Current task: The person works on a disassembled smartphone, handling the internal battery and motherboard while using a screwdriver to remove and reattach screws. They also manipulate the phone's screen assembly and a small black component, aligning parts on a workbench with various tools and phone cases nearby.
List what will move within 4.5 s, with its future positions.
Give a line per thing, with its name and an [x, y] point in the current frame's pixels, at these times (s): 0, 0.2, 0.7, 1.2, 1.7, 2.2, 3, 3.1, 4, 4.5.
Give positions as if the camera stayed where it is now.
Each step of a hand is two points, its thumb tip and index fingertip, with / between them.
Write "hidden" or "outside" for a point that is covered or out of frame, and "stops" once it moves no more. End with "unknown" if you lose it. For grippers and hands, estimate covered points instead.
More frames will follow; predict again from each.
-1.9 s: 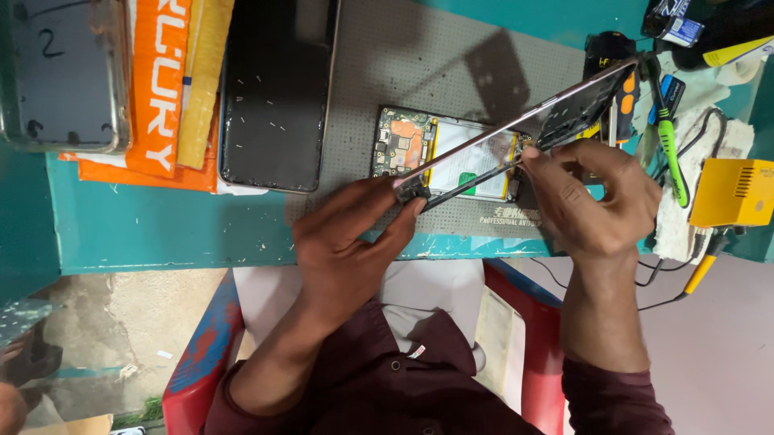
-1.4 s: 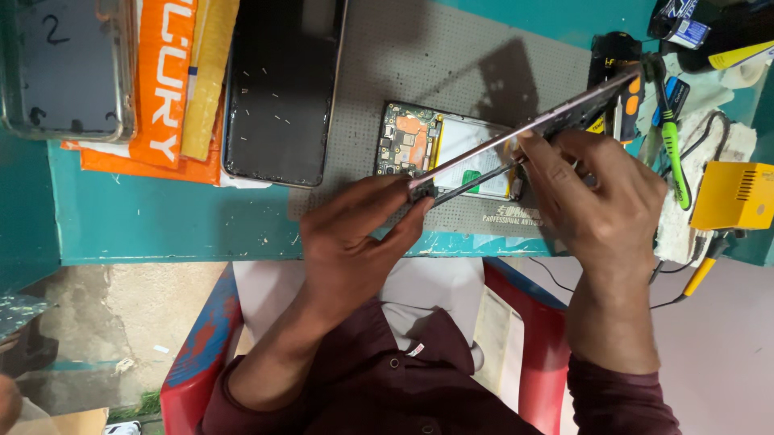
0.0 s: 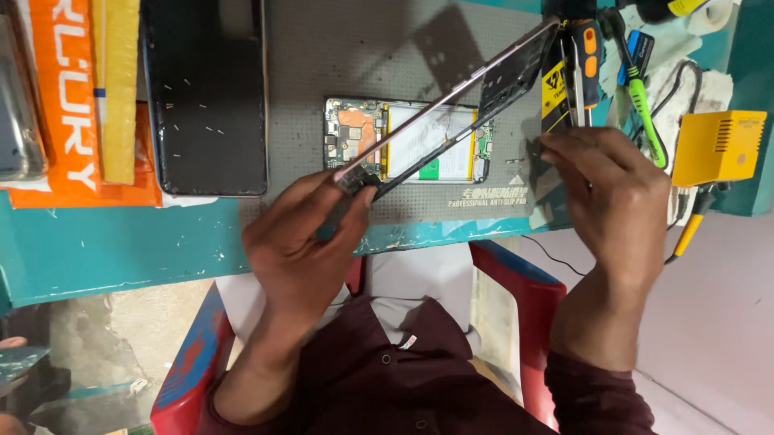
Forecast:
phone housing frame: [445, 112] [448, 115] [458, 119] [457, 126] [455, 133] [458, 129] [462, 130] [460, 130] [462, 134] [465, 136]
small orange flex cable: [511, 160] [518, 165] [491, 157] [455, 146] [459, 151] [498, 168] [486, 161] [486, 157] [466, 155] [465, 152]
right hand: [553, 153]/[547, 143] [528, 171]/[528, 148] [512, 161]/[528, 150] [474, 147]/[470, 145] [483, 143]/[478, 141] [513, 154]/[517, 152] [499, 160]/[502, 148] [496, 156]/[498, 150] [486, 149]/[480, 141] [483, 149]/[475, 144]

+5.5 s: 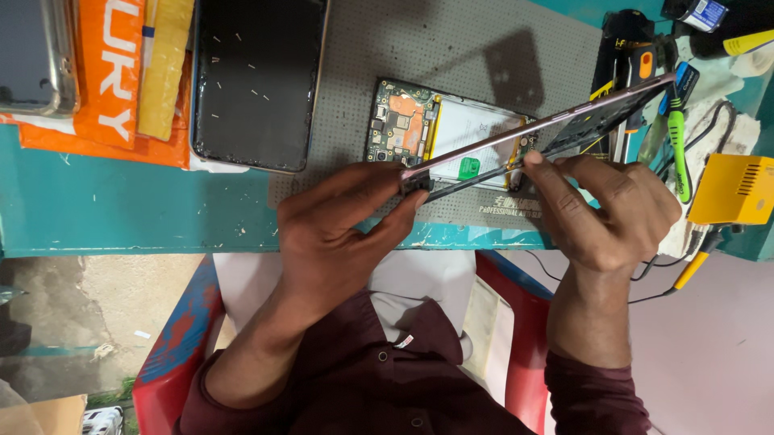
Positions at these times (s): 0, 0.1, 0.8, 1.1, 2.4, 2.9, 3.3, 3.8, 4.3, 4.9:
small orange flex cable: [518, 160] [518, 159] [510, 159] [518, 158] [512, 168] [505, 160] [516, 168] [515, 154] [520, 157] [534, 157]
right hand: [531, 161]/[536, 158] [530, 162]/[534, 161] [530, 152]/[528, 154] [533, 157]/[536, 158] [514, 167]/[523, 175] [504, 166]/[513, 178] [513, 164]/[523, 172] [498, 170]/[509, 174] [522, 161]/[530, 167] [549, 181]/[596, 179]

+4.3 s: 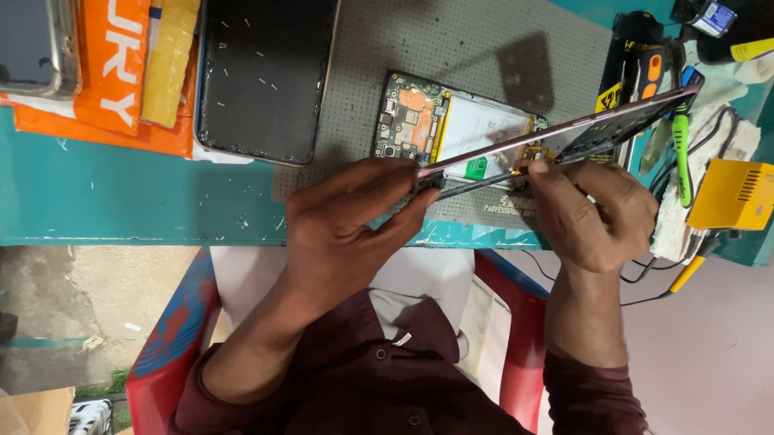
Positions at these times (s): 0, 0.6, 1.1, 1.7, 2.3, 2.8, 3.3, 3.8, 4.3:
phone housing frame: [556, 144] [564, 143] [584, 115] [522, 118] [512, 106] [509, 111] [504, 127] [495, 154] [493, 154]
small orange flex cable: [535, 153] [549, 153] [583, 142] [528, 122] [517, 104] [504, 102] [484, 107] [465, 113] [465, 113]
left hand: [431, 195]/[420, 172] [430, 196]/[427, 162] [483, 213]/[482, 201] [475, 218]/[469, 219] [469, 231]/[467, 220] [530, 168]/[555, 132] [492, 101]/[525, 49] [480, 123]/[487, 91] [480, 122]/[483, 102]
right hand: [535, 157]/[545, 164] [562, 178]/[611, 178] [516, 214]/[517, 193] [506, 208]/[506, 195] [525, 189]/[522, 175] [549, 189]/[545, 166] [579, 155]/[579, 128] [586, 144]/[585, 123] [573, 114]/[577, 87]

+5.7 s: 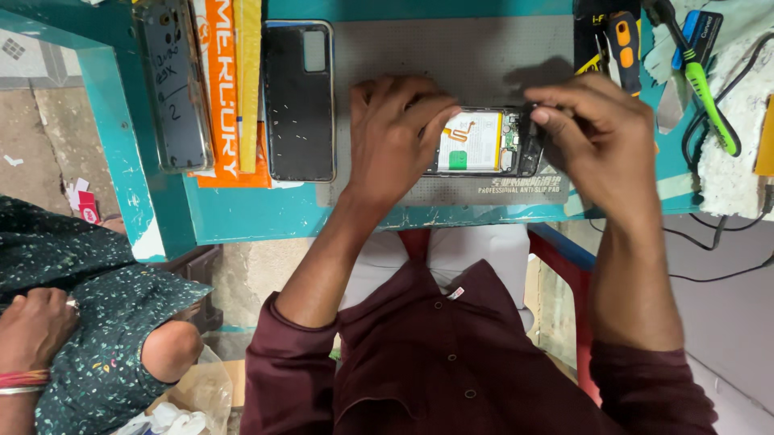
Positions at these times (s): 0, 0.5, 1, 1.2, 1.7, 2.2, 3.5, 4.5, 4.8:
phone housing frame: [460, 141] [460, 143] [495, 158] [509, 209] [520, 221] [525, 218] [539, 210] stops
left hand: [454, 115]/[448, 105] [462, 116]/[459, 106] [480, 127]/[482, 129] [488, 180]/[495, 177] [507, 203]/[511, 191] [516, 192]/[517, 186] [556, 216]/[556, 204] [564, 221]/[570, 208] [562, 241]/[556, 223]
right hand: [537, 111]/[534, 97] [520, 125]/[519, 108] [563, 144]/[563, 129] [564, 183]/[559, 173] [546, 202]/[547, 197] [542, 200]/[554, 195] [571, 210]/[589, 193] [570, 217]/[585, 212] [559, 222]/[574, 218]

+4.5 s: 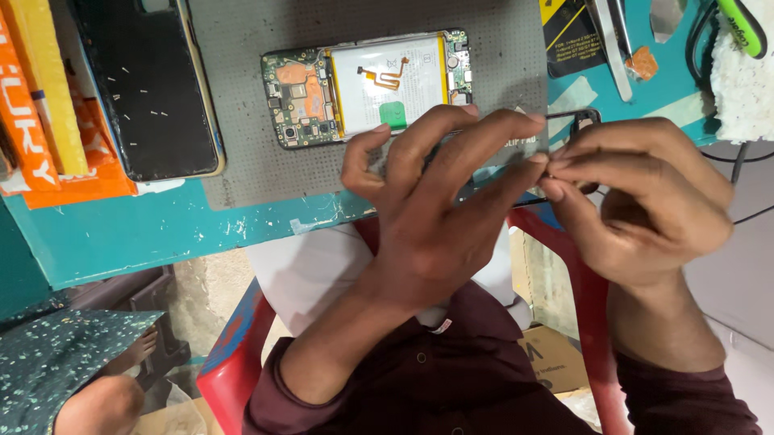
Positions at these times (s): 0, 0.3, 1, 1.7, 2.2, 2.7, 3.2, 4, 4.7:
left hand: [535, 176]/[540, 153] [535, 209]/[521, 182] [506, 201]/[497, 192] [455, 145]/[458, 138] [460, 137]/[457, 140] [470, 139]/[466, 139] [462, 142]/[473, 127] [465, 142]/[469, 131] [449, 138]/[448, 151]
right hand: [545, 169]/[567, 156] [530, 179]/[550, 168] [507, 215]/[535, 185] [499, 137]/[507, 128] [505, 135]/[513, 129] [494, 136]/[502, 119] [486, 134]/[493, 115] [490, 134]/[494, 120] [509, 131]/[511, 109]

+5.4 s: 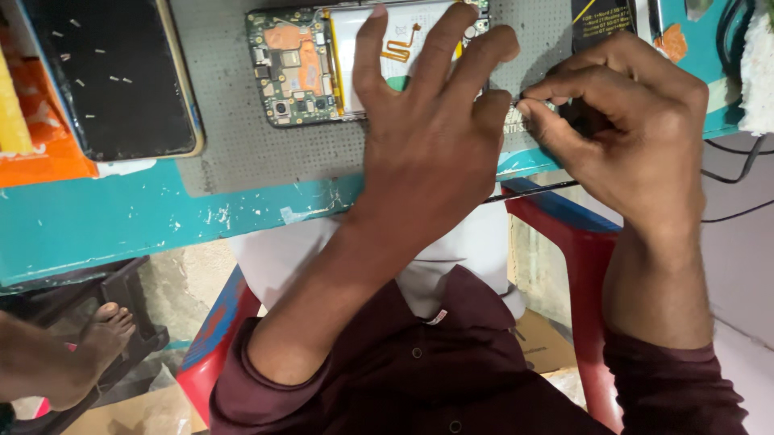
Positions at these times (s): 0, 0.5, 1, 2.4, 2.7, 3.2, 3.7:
small orange flex cable: [399, 48] [399, 48] [403, 23] [563, 125] [545, 131] [527, 128] [533, 117]
left hand: [488, 116]/[485, 119] [511, 128]/[501, 121] [509, 134]/[506, 110] [501, 148]/[530, 116] [493, 158]/[494, 133] [509, 113]/[497, 93] [519, 106]/[490, 101]
right hand: [532, 106]/[546, 92] [470, 8]/outside [417, 36]/[426, 1] [583, 130]/[590, 120] [560, 132]/[568, 131] [540, 129]/[543, 119] [533, 130]/[539, 121]

